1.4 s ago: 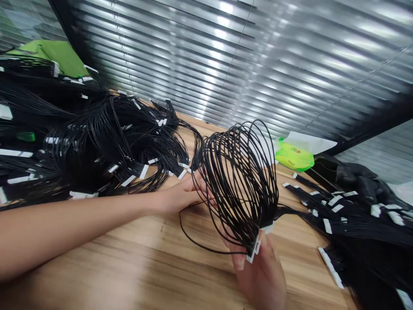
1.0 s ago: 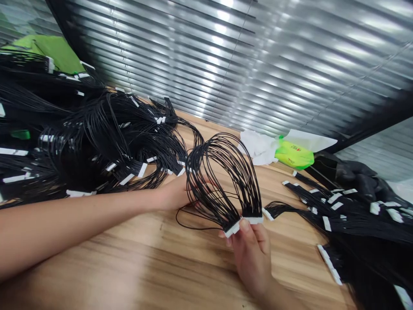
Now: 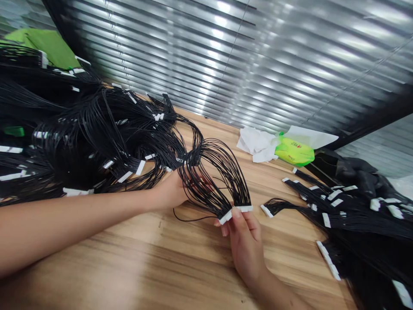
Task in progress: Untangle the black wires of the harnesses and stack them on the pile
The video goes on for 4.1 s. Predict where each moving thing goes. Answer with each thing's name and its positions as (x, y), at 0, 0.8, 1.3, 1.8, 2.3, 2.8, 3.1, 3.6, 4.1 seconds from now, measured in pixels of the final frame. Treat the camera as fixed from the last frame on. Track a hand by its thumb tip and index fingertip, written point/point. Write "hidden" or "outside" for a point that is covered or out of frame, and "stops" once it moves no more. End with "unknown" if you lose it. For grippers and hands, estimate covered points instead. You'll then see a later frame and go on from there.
black wire harness with white connectors: (216, 178) (218, 177) (242, 169) (238, 171) (238, 169) (237, 170) (221, 179) (210, 185) (213, 179)
left hand: (210, 186)/(211, 188) (211, 182)/(214, 180) (212, 180)/(219, 174) (212, 191)/(216, 191) (208, 241)/(208, 233) (205, 184)/(208, 191) (206, 180)/(214, 174) (210, 184)/(215, 184) (208, 182)/(211, 184)
right hand: (233, 207)/(222, 219) (235, 208)/(225, 216) (253, 201)/(245, 208) (248, 199)/(240, 209) (249, 199)/(241, 212) (247, 200)/(238, 209) (239, 215)/(229, 225) (231, 223)/(219, 235) (234, 213)/(223, 224)

